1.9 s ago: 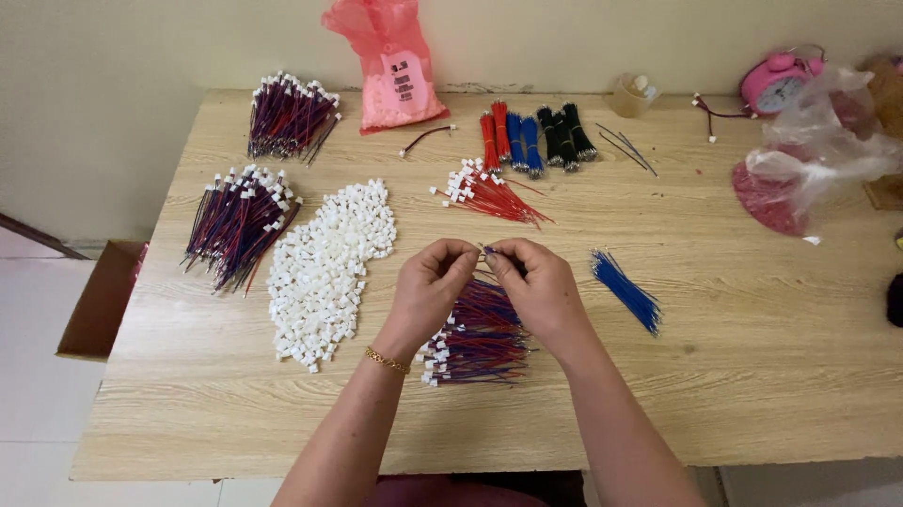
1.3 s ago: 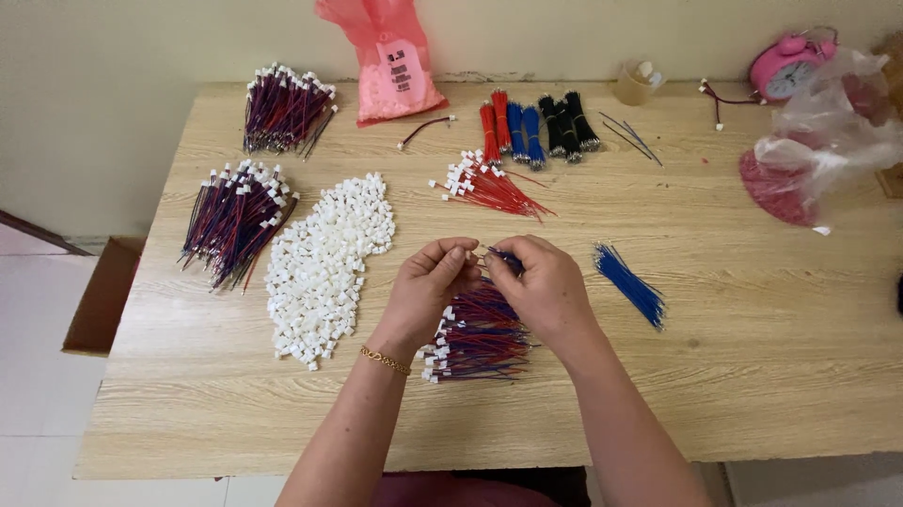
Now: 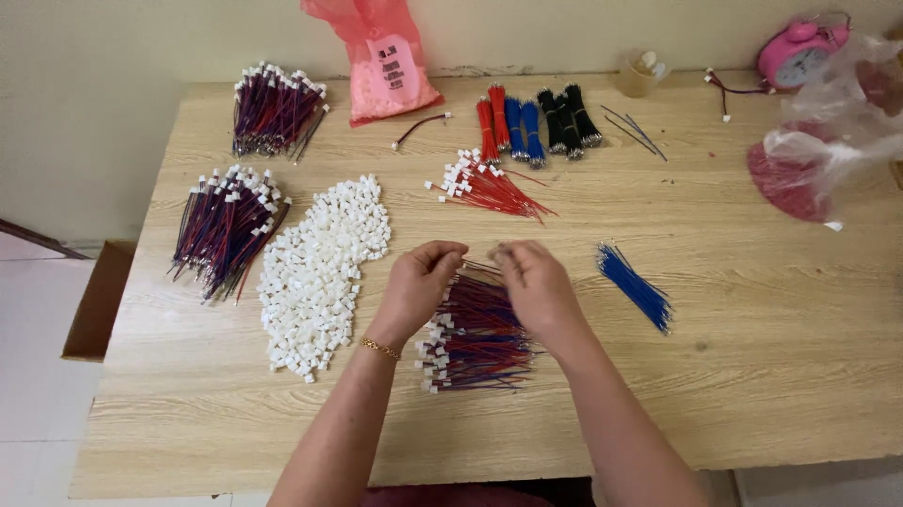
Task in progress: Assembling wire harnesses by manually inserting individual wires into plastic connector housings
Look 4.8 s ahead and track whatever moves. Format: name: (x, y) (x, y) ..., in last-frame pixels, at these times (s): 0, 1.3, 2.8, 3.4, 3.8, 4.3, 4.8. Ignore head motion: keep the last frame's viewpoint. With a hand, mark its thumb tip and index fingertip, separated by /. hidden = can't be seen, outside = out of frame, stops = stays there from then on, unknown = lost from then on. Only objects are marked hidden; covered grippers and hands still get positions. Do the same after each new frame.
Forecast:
small bunch of blue wires: (508, 256) (500, 262) (496, 274) (495, 268) (492, 267) (495, 269) (524, 238)
left hand: (461, 254)/(469, 248) (463, 258)/(470, 247) (447, 261)/(463, 255) (453, 260)/(467, 255) (454, 257)/(469, 252) (458, 264)/(472, 259) (448, 238)/(452, 230)
right hand: (499, 255)/(492, 256) (487, 264)/(486, 258) (476, 273)/(480, 271) (480, 269)/(487, 270) (479, 267)/(488, 269) (472, 270)/(479, 274) (514, 238)/(503, 245)

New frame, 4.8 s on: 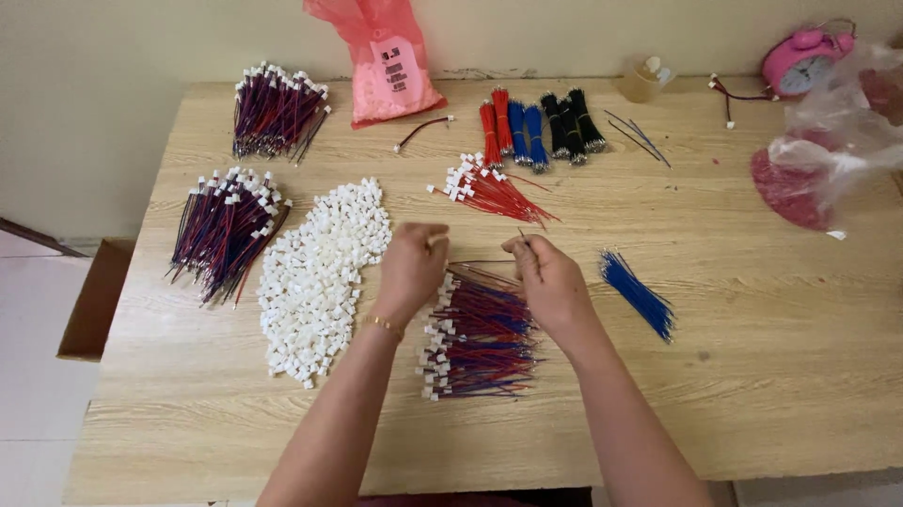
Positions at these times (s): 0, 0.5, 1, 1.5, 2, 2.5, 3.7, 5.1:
small bunch of blue wires: (528, 245) (511, 240) (498, 268) (511, 287) (509, 292) (509, 286) (502, 278) hidden
left hand: (450, 243)/(454, 234) (431, 197)/(429, 194) (462, 256)/(462, 241) (464, 278)/(473, 268) (461, 281)/(467, 259) (463, 280)/(467, 258) (468, 275)/(472, 259) (466, 267)/(471, 254)
right hand: (518, 245)/(506, 251) (507, 244)/(506, 241) (492, 268)/(491, 265) (492, 285)/(494, 280) (490, 289)/(492, 286) (492, 284)/(492, 283) (487, 273)/(488, 276) (491, 268)/(490, 267)

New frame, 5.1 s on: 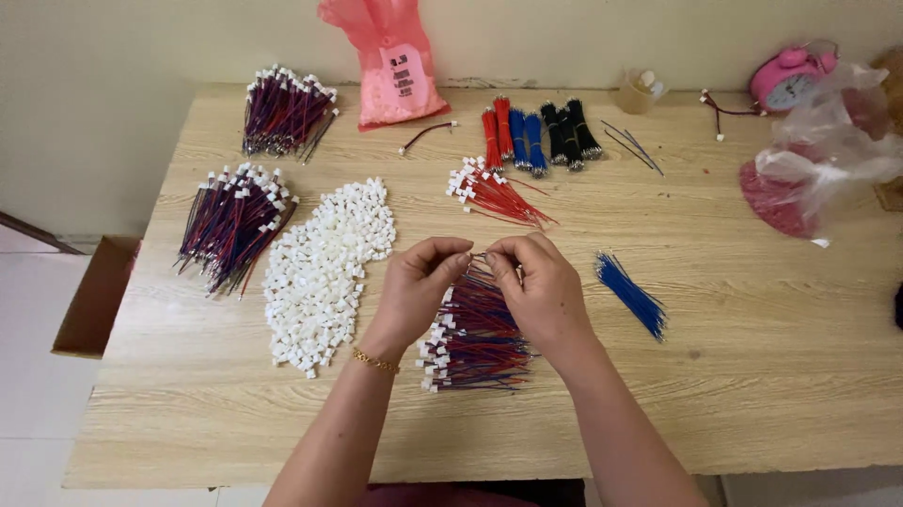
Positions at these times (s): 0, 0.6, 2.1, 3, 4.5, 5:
thick bunch of blue wires: hidden hidden (612, 270) (578, 254) (471, 234) (484, 250)
red wire with white connector: hidden hidden hidden (490, 258) (439, 246) (449, 262)
left hand: (468, 257)/(473, 245) (456, 268)/(462, 258) (466, 216)/(463, 210) (465, 247)/(468, 235) (418, 245)/(432, 234) (430, 253)/(448, 244)
right hand: (492, 256)/(492, 255) (483, 269)/(484, 272) (615, 282)/(627, 282) (577, 255)/(574, 255) (445, 248)/(450, 245) (458, 262)/(465, 259)

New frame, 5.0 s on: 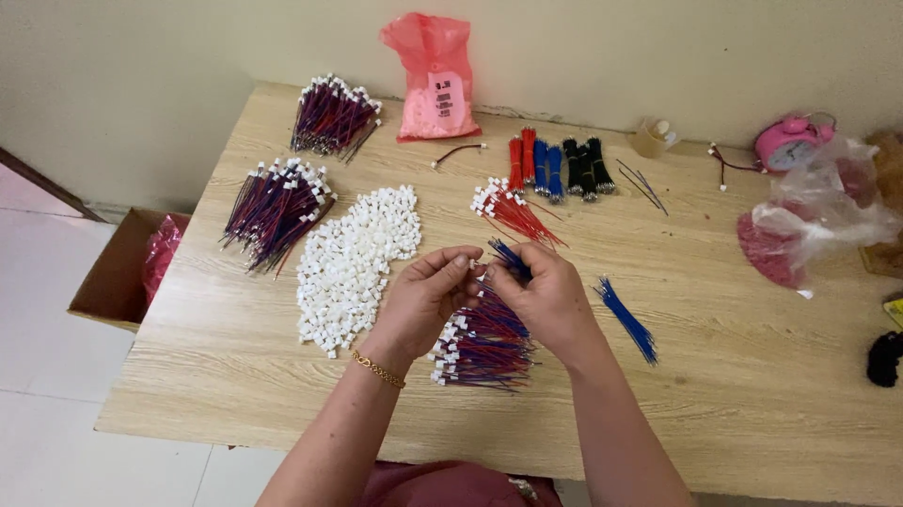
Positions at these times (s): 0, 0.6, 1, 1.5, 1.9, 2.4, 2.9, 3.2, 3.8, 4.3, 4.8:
thick bunch of blue wires: (512, 261) (519, 262) (595, 234) (518, 254) (489, 288) (532, 249) (531, 259) (530, 258) (523, 257) (515, 262) (525, 262)
red wire with white connector: (480, 268) (499, 263) (504, 263) hidden hidden hidden hidden hidden hidden hidden hidden
red wire with white connector: hidden hidden hidden (502, 234) (494, 247) (498, 249) (505, 258) (498, 264) stops
left hand: (464, 258)/(479, 252) (490, 264)/(498, 260) (478, 266)/(477, 261) (482, 223)/(486, 222) (476, 231)/(475, 229) (488, 256)/(494, 248) (496, 260)/(498, 254) (483, 262)/(491, 250) (482, 264)/(483, 247) (477, 260)/(477, 237) (476, 264)/(472, 244)
right hand: (489, 268)/(494, 267) (503, 261)/(509, 265) (583, 239)/(569, 244) (516, 262)/(511, 261) (491, 293)/(490, 290) (517, 255)/(517, 250) (514, 262)/(513, 260) (515, 263)/(519, 259) (506, 263)/(512, 258) (497, 270)/(498, 265) (503, 275)/(510, 270)

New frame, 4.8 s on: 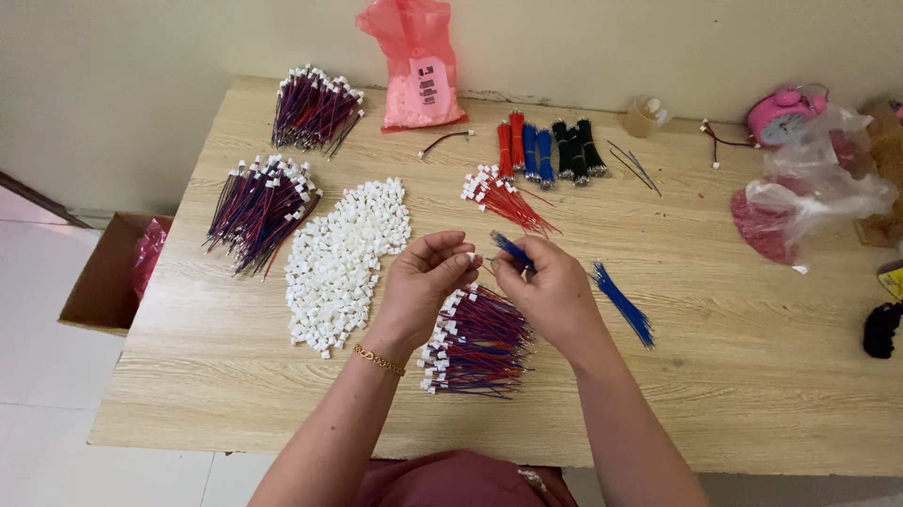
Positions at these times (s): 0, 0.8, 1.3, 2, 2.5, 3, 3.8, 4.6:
thick bunch of blue wires: (515, 253) (503, 256) (501, 257) (510, 199) (508, 244) (541, 250) (522, 250) (513, 272)
bunch of red wires with white connectors: (502, 199) (502, 199) (502, 199) (495, 190) (479, 238) (485, 247) stops
red wire with white connector: (483, 259) (482, 264) (482, 268) (497, 284) hidden hidden hidden hidden
red wire with white connector: hidden hidden hidden hidden hidden hidden (497, 240) (482, 270)
left hand: (466, 257)/(461, 236) (466, 259)/(463, 246) (473, 268)/(469, 255) (476, 294)/(479, 281) (460, 284)/(465, 275) (493, 235)/(491, 229) (490, 242)/(494, 232) (465, 269)/(474, 257)
right hand: (493, 268)/(500, 263) (490, 268)/(497, 267) (489, 269)/(490, 263) (500, 208)/(512, 190) (500, 245)/(509, 228) (545, 255)/(534, 253) (514, 250)/(510, 252) (491, 279)/(495, 273)

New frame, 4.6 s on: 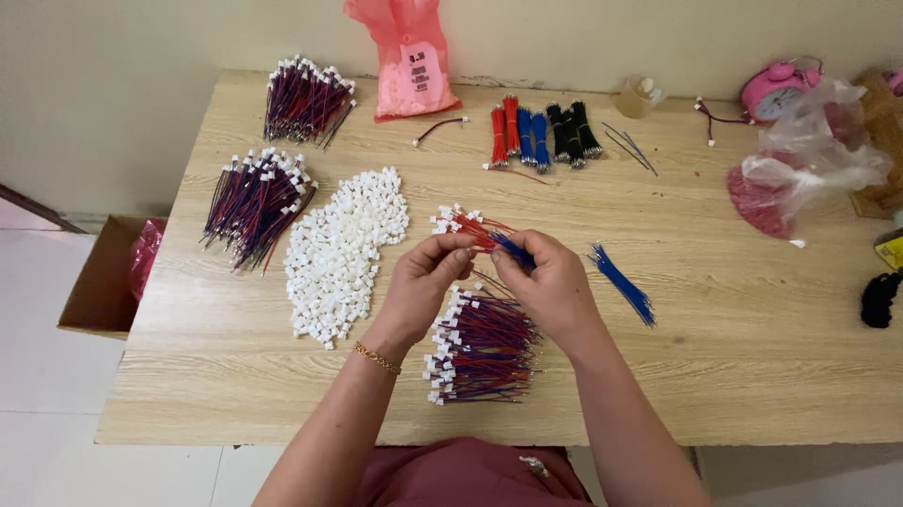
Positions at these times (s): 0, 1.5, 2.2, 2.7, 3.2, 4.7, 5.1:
thick bunch of blue wires: (514, 251) (508, 254) (552, 231) (511, 259) (512, 261) stops
red wire with white connector: (483, 251) (482, 258) (490, 296) hidden hidden hidden hidden
left hand: (466, 251)/(474, 239) (467, 260)/(473, 248) (459, 294)/(461, 284) (465, 269)/(467, 257) (469, 258)/(463, 254) (484, 264)/(487, 258) (475, 262)/(477, 258)
right hand: (492, 259)/(495, 253) (493, 259)/(500, 258) (545, 235)/(534, 241) (510, 261)/(508, 261) (507, 265)/(505, 260) (494, 265)/(493, 263) (493, 272)/(493, 263)

